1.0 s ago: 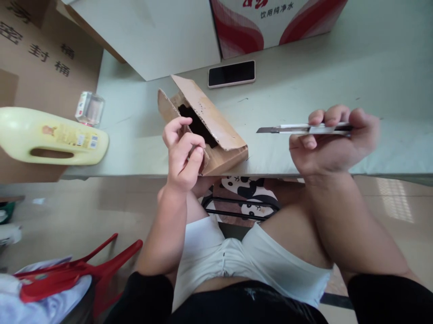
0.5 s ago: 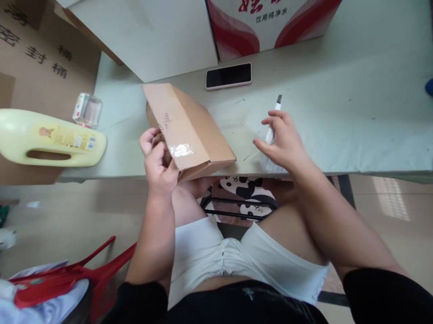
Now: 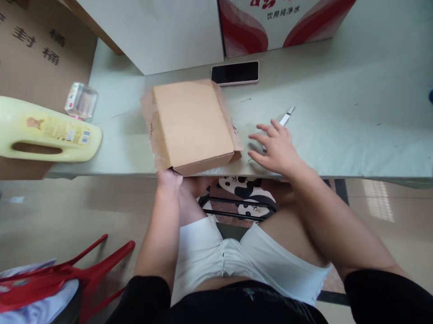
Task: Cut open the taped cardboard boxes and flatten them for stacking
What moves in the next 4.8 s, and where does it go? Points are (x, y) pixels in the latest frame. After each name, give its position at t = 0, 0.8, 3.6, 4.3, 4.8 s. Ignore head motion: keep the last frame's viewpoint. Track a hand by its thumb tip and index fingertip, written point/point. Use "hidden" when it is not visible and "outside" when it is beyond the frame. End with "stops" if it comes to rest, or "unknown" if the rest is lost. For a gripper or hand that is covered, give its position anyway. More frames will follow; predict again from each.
small brown cardboard box: (204, 126) (213, 123) (226, 162) (232, 152) (200, 115)
right hand: (248, 152)/(249, 138) (235, 168)/(235, 151) (256, 136)/(253, 123) (268, 124)/(270, 106) (281, 111)/(278, 116)

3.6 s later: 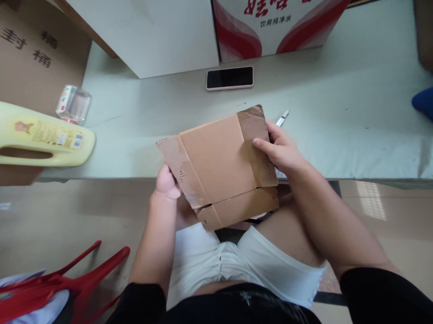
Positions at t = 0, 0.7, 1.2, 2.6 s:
small brown cardboard box: (222, 167) (228, 156) (196, 120) hidden
right hand: (251, 140)/(248, 128) (262, 129)/(265, 111) (275, 116)/(272, 121) unknown

